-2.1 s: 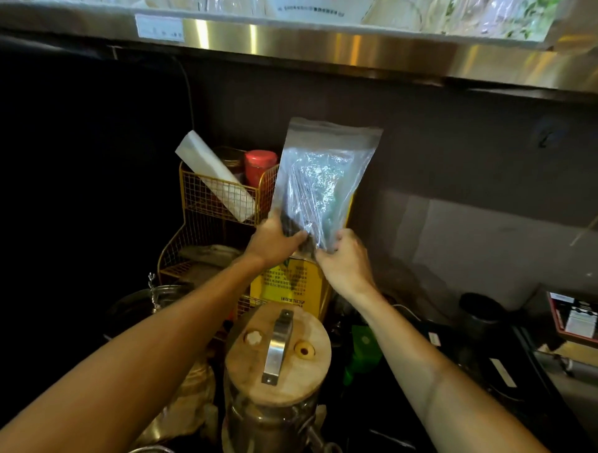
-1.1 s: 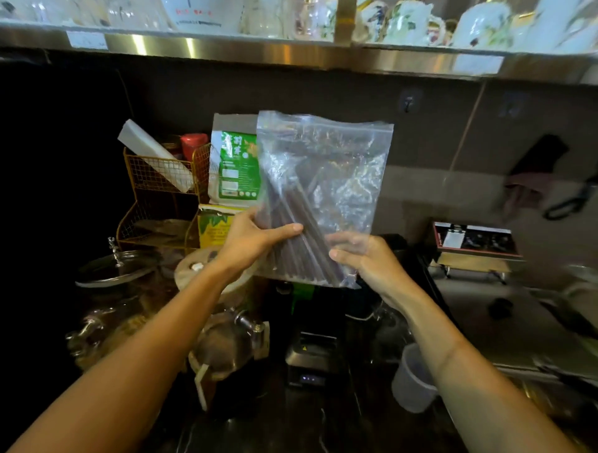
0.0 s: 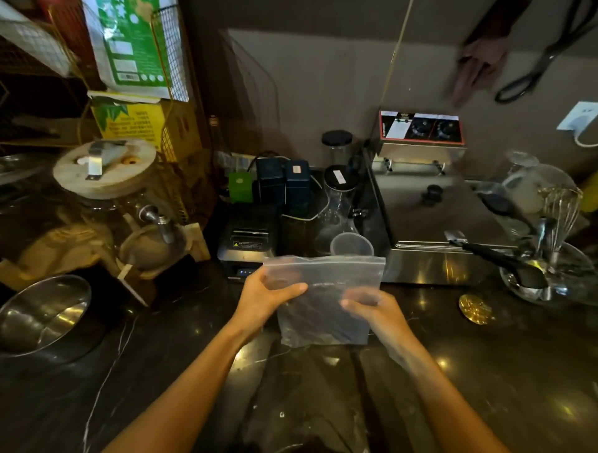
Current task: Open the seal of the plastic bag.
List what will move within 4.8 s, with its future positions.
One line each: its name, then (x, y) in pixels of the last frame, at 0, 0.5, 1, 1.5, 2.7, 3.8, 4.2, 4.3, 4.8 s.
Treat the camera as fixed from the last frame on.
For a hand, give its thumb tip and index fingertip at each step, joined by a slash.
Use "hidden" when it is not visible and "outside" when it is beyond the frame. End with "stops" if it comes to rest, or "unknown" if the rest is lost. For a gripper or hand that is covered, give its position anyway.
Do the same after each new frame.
clear plastic zip bag: (324, 301) (322, 311) (320, 316) (332, 325) (325, 315) (327, 305) (325, 312) (325, 310) (330, 307)
bunch of wrapped brown straws: (316, 325) (309, 329) (310, 336) hidden hidden hidden (321, 332) stops
left hand: (300, 288)/(293, 267) (296, 264)/(300, 261) (312, 282)/(320, 279) (335, 312)/(340, 304) (333, 307)/(326, 311) (314, 287)/(319, 296) (323, 298)/(319, 309) (312, 290)/(303, 305) (323, 282)/(321, 290)
right hand: (341, 303)/(342, 294) (353, 289)/(370, 271) (332, 272)/(326, 297) (331, 295)/(328, 306) (331, 293)/(322, 299) (343, 295)/(341, 308) (340, 291)/(348, 305) (349, 289)/(357, 304) (351, 281)/(357, 300)

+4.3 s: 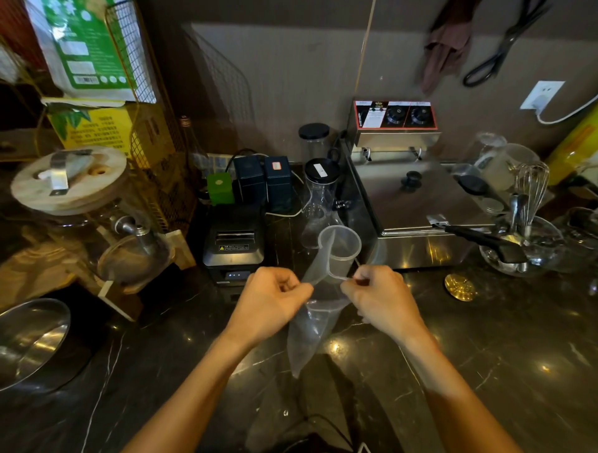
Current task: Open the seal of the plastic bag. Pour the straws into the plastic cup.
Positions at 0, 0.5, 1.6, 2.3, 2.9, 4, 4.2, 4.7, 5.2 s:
clear plastic zip bag: (320, 306) (324, 303) (346, 306) (368, 294) (370, 249) (404, 218) (399, 216) (391, 208) (384, 196)
bunch of wrapped brown straws: (313, 327) (316, 325) (347, 327) (354, 323) (381, 277) (420, 245) (418, 242) (413, 234) (383, 231)
left hand: (305, 288)/(298, 304) (315, 279)/(315, 287) (335, 277)/(318, 249) (360, 290)/(364, 286) (307, 253)/(313, 249) (332, 220)/(335, 218) (331, 229)/(334, 228) (332, 237)/(334, 238) (327, 234)/(329, 241)
right hand: (342, 282)/(351, 297) (343, 275)/(351, 293) (366, 269)/(366, 283) (380, 326)/(374, 323) (436, 286)/(423, 280) (474, 240)/(463, 231) (466, 220)/(454, 215) (452, 190)/(445, 182) (433, 167)/(426, 168)

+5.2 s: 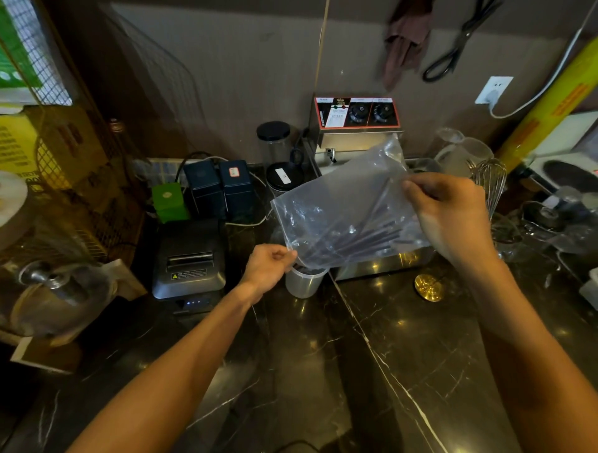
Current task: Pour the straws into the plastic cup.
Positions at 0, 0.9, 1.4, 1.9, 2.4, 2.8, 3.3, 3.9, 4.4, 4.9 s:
clear plastic zip bag: (353, 210) (327, 187) (337, 202) (335, 200) (339, 187) (328, 181) (324, 155) (349, 167) (319, 299) (379, 353)
bunch of wrapped brown straws: (353, 240) (323, 241) (328, 244) (326, 242) (326, 245) (318, 247) stops
left hand: (294, 251)/(298, 258) (294, 253)/(298, 260) (298, 248)/(298, 247) (303, 241)/(308, 240) (307, 239)/(308, 248) (300, 239)/(302, 246) (302, 225)/(308, 232) (288, 231)/(284, 221) (268, 301)/(270, 293) (324, 326)/(324, 342)
right hand: (406, 183)/(397, 182) (358, 144)/(355, 150) (373, 170)/(374, 172) (382, 167)/(377, 166) (389, 141)/(384, 140) (367, 137)/(363, 140) (375, 87)/(367, 87) (421, 117)/(412, 120) (377, 249)/(372, 259) (427, 328)/(427, 335)

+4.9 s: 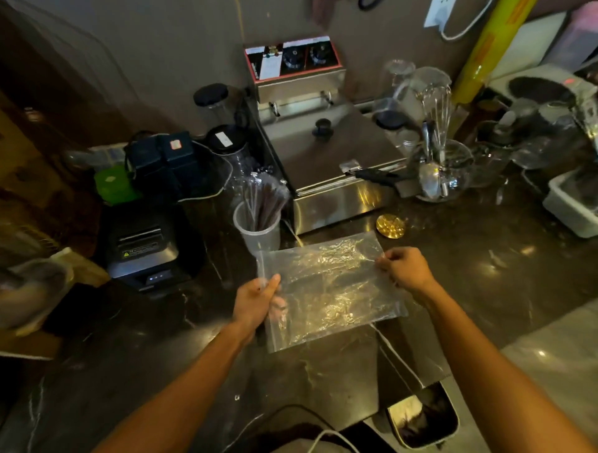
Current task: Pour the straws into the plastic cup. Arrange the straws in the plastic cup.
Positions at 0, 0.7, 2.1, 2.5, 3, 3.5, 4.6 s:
clear plastic zip bag: (329, 290) (404, 277) (411, 274) stops
bunch of wrapped brown straws: (263, 204) (263, 204) (241, 232) (232, 266) (227, 264) (222, 264) (219, 262)
translucent plastic cup: (260, 232) (260, 232) (248, 269) (240, 299) (242, 294) stops
left hand: (281, 277)/(284, 291) (366, 276)/(362, 274) (227, 255)/(223, 248) (215, 285)/(205, 271) (228, 271)/(223, 260) (217, 257)/(218, 257) (220, 272)/(221, 250)
right hand: (382, 262)/(381, 268) (445, 268)/(447, 263) (260, 244)/(256, 247) (249, 277)/(245, 277) (227, 261)/(222, 253) (222, 254)/(213, 251) (234, 255)/(233, 250)

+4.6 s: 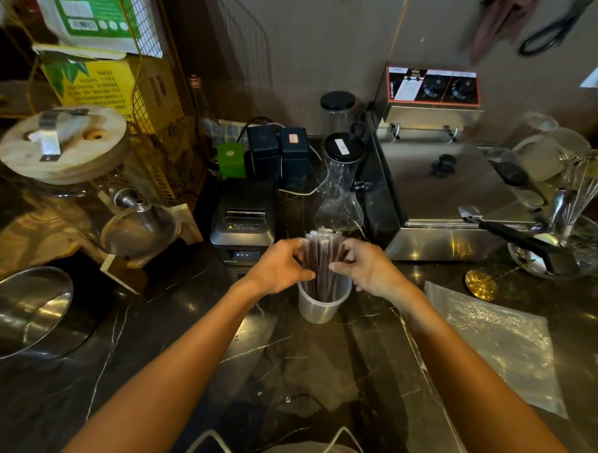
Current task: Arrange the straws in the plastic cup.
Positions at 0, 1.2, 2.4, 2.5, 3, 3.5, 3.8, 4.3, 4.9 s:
bunch of wrapped brown straws: (323, 266) (324, 275) (327, 288) (327, 288) (327, 288) (327, 288) (330, 282) (328, 276) (324, 271)
single wrapped brown straw: hidden hidden (345, 257) (349, 246) (337, 259) (327, 251) (332, 262) hidden hidden
left hand: (315, 275)/(320, 254) (314, 276)/(314, 252) (306, 255)/(306, 232) (310, 259)/(313, 240) (326, 275)/(340, 254) (332, 257)/(330, 261) (333, 278)/(332, 280) (319, 271)/(312, 264) (304, 279)/(298, 279)
right hand: (331, 263)/(333, 258) (325, 273)/(330, 278) (362, 221)/(364, 235) (376, 210)/(375, 226) (359, 247)/(356, 250) (340, 272)/(335, 266) (332, 284)/(340, 295) (336, 272)/(343, 277) (347, 276)/(344, 282)

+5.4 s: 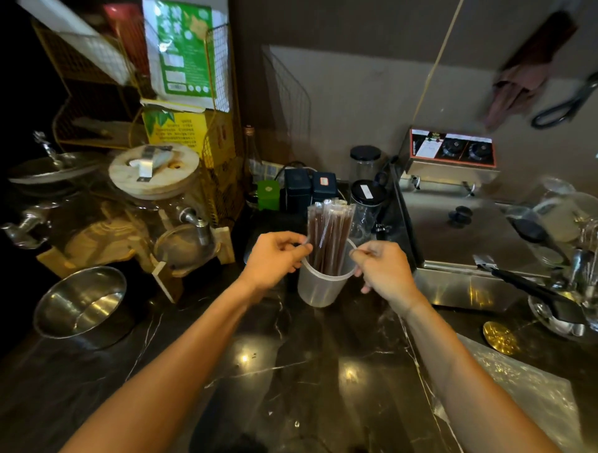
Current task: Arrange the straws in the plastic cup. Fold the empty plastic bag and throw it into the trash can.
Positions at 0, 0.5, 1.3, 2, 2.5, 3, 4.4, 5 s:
clear plastic zip bag: (519, 397) (519, 397) (519, 397) (519, 397) (519, 397) (513, 399) (380, 336) (345, 360)
bunch of wrapped brown straws: (329, 239) (304, 229) (363, 232) stops
translucent plastic cup: (323, 278) (306, 267) (360, 259) (365, 259) stops
left hand: (305, 243)/(308, 240) (285, 241)/(288, 236) (349, 239)/(349, 236) (352, 244)/(348, 245) (440, 366)/(429, 360) (457, 395)/(455, 400) (324, 292)/(323, 288) (318, 294)/(321, 299)
right hand: (354, 248)/(348, 258) (334, 236)/(328, 246) (385, 246)/(382, 246) (392, 249)/(393, 249) (459, 370)/(458, 366) (461, 432)/(465, 404) (393, 322)/(380, 321) (382, 308)/(375, 307)

